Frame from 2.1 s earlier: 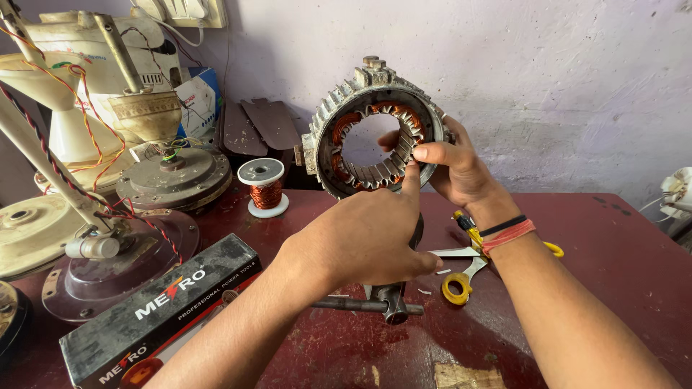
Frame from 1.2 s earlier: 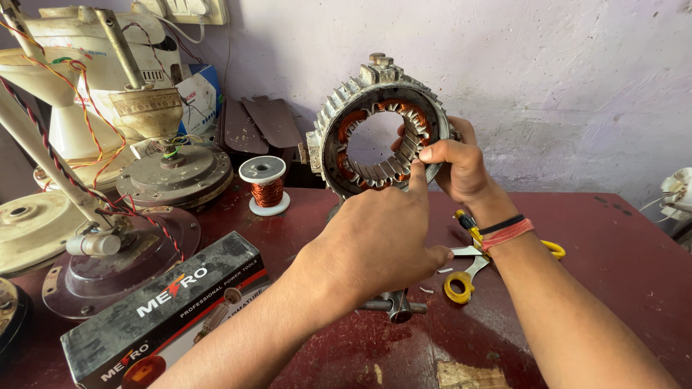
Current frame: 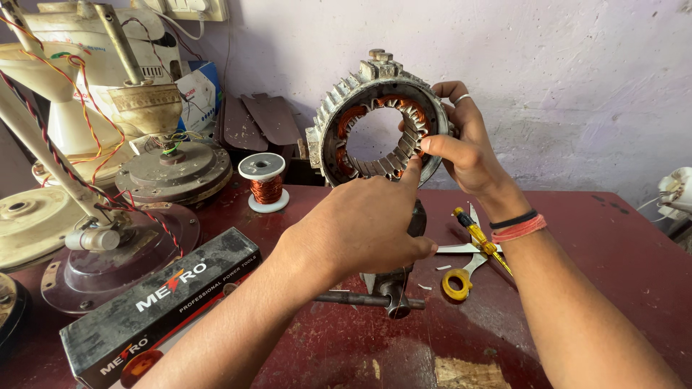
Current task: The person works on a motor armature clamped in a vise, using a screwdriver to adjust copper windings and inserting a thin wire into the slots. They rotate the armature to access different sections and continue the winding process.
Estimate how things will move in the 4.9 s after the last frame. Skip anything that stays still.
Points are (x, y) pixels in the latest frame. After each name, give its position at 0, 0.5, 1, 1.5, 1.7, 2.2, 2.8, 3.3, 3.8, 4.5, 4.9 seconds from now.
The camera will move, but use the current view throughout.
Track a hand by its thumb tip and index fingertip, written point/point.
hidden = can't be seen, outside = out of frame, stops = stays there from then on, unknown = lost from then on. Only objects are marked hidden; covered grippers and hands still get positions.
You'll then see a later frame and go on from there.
left hand: (426, 250)/(402, 153) (407, 182)/(383, 130) (425, 192)/(386, 115) (414, 155)/(392, 121) (407, 162)/(389, 122) (398, 158)/(390, 132) (400, 160)/(392, 138) (402, 157)/(389, 139) (397, 169)/(392, 144) (399, 160)/(391, 140) (397, 166)/(394, 146)
right hand: (430, 141)/(429, 94) (421, 145)/(406, 108) (413, 154)/(403, 110) (422, 152)/(404, 116) (423, 152)/(404, 117) (422, 146)/(402, 112) (420, 139)/(411, 99) (427, 137)/(409, 101) (416, 140)/(420, 84) (427, 134)/(412, 102) (413, 143)/(420, 71)

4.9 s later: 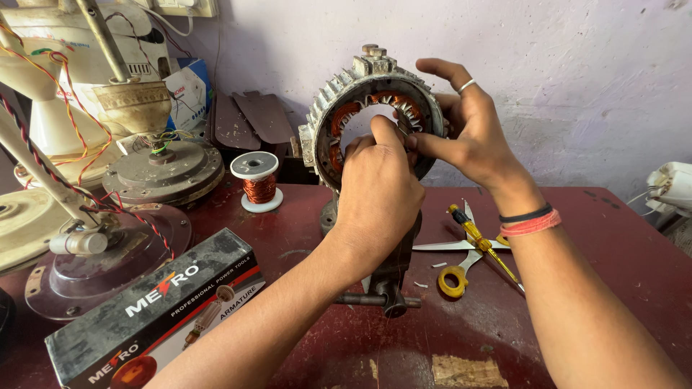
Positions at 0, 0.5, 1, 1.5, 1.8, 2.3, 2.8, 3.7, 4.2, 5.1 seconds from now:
yellow-handled screwdriver: (494, 255) (494, 255) (494, 255) (494, 255) (493, 262) (594, 193) (486, 243) (466, 243) stops
left hand: (396, 165)/(393, 146) (395, 173)/(391, 150) (400, 172)/(391, 157) (399, 164)/(387, 149) (421, 169)/(394, 131) (413, 159)/(391, 135) (403, 169)/(387, 130) (395, 161)/(382, 125) (401, 162)/(384, 134) (399, 159)/(386, 135)
right hand: (411, 143)/(418, 69) (421, 141)/(413, 107) (489, 120)/(475, 87) (490, 263)/(501, 255) (491, 261)/(495, 257) (544, 156)/(573, 163) (449, 197)/(462, 206) (448, 205)/(455, 217) (449, 206)/(458, 221) (450, 208)/(460, 221)

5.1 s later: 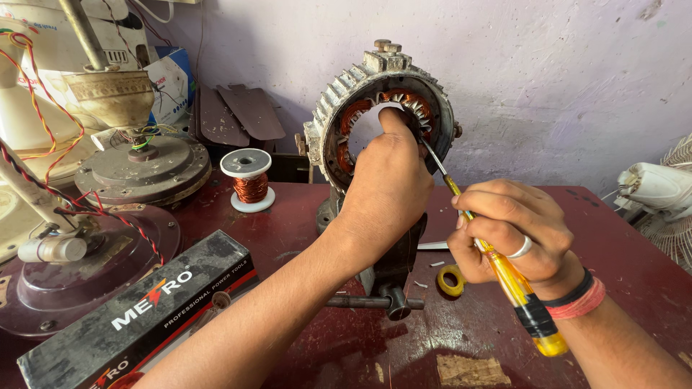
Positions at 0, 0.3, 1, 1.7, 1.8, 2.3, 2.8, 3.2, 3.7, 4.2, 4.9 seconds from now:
round metal motor stator with copper windings: (381, 122) (382, 122) (382, 123) (381, 123) (380, 123) (380, 122) (384, 123) (383, 123) (383, 125) (385, 125) (382, 137)
yellow-handled screwdriver: (488, 247) (490, 247) (475, 230) (486, 244) (490, 244) (516, 232) (465, 228) (483, 243) (594, 131) (475, 129) (476, 135)
left hand: (409, 163)/(397, 139) (413, 164)/(397, 139) (419, 151)/(400, 139) (410, 159)/(399, 137) (411, 160)/(401, 136) (412, 159)/(400, 139) (415, 163)/(402, 137) (417, 165)/(404, 139) (420, 152)/(404, 141) (419, 162)/(409, 142) (358, 36)/outside
right hand: (467, 213)/(479, 225) (466, 212)/(479, 225) (453, 216)/(467, 229) (464, 210)/(477, 224) (467, 210)/(479, 222) (480, 200)/(499, 212) (450, 218)/(460, 228) (461, 211)/(472, 220) (534, 106)/(552, 94) (438, 144)/(428, 92) (443, 148)/(433, 108)

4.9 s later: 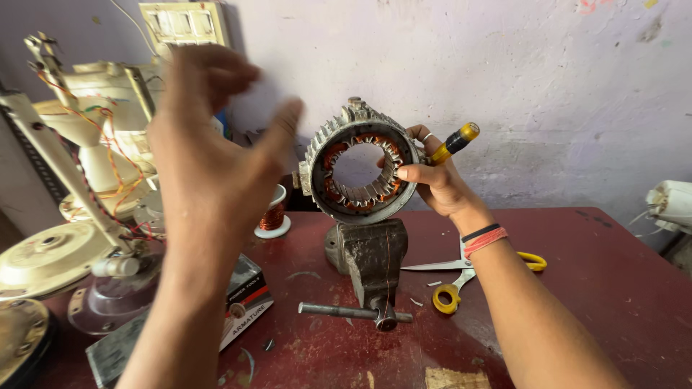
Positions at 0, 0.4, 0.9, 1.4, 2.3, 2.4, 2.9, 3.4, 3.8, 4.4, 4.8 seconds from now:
yellow-handled screwdriver: (435, 159) (436, 170) (424, 181) (425, 186) (421, 184) (422, 184) (423, 184) (420, 190) (504, 237) (498, 259) (493, 278)
thin copper wire strand: (387, 265) (387, 265) (387, 265) (387, 265) (387, 265) (387, 265) (387, 265) (387, 265) (387, 265) (387, 265) (374, 288)
left hand: (292, 112)/(241, 75) (351, 193)/(286, 141) (370, 195)/(360, 177) (372, 200)/(361, 181) (370, 202)/(362, 182) (371, 200)/(360, 180) (370, 200)/(356, 178) (370, 201)/(352, 174) (368, 204)/(347, 174) (367, 202)/(354, 183) (367, 202)/(355, 187)
right hand: (405, 172)/(400, 139) (402, 186)/(396, 132) (385, 185)/(381, 170) (385, 197)/(382, 174) (384, 194)/(378, 175) (385, 195)/(381, 176) (384, 199)/(381, 180) (382, 200)/(382, 184) (468, 236)/(491, 227) (439, 246)/(440, 224) (387, 232)/(390, 228)

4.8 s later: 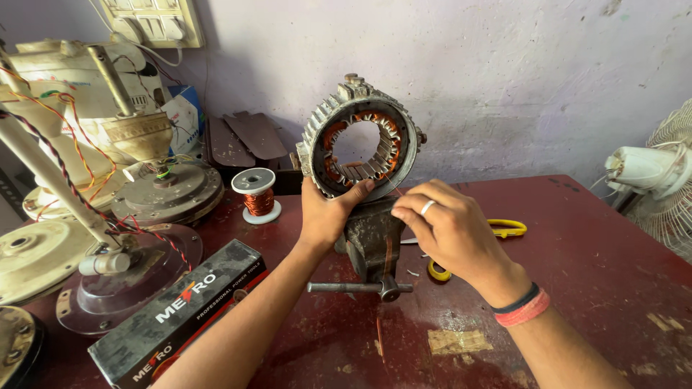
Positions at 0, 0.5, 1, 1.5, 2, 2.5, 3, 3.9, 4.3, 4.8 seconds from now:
yellow-handled screwdriver: (481, 247) (473, 271) stops
thin copper wire strand: (386, 265) (377, 279) (382, 265) (382, 265) (382, 265) (382, 265) (383, 237) (353, 279) (364, 234) (380, 294)
right hand: (396, 211)/(399, 207) (362, 385)/(369, 382) (428, 117)/(452, 80) (382, 174)/(378, 149) (383, 181)/(381, 155) (411, 183)/(437, 187) (399, 234)/(414, 236) (378, 196)/(391, 206) (391, 199)/(401, 202) (374, 250)/(395, 259)

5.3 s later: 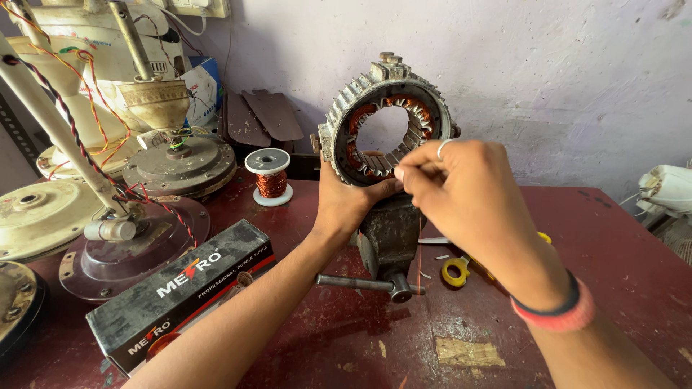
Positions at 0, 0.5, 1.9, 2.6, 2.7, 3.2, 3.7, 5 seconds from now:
thin copper wire strand: (418, 270) (412, 257) (394, 270) (404, 281) (402, 277) (417, 278) (423, 277) (428, 237)
left hand: (399, 183)/(374, 149) (388, 174)/(359, 146) (391, 175)/(365, 146) (391, 180)/(361, 147) (391, 180)/(361, 145) (392, 181)/(377, 156) (390, 177)/(363, 147) (390, 180)/(362, 140)
right hand: (404, 172)/(399, 170) (403, 152)/(406, 154) (393, 162)/(388, 151) (384, 237)/(409, 251) (390, 211)/(405, 232) (407, 173)/(424, 211) (422, 194)/(448, 223) (425, 226)/(462, 249)

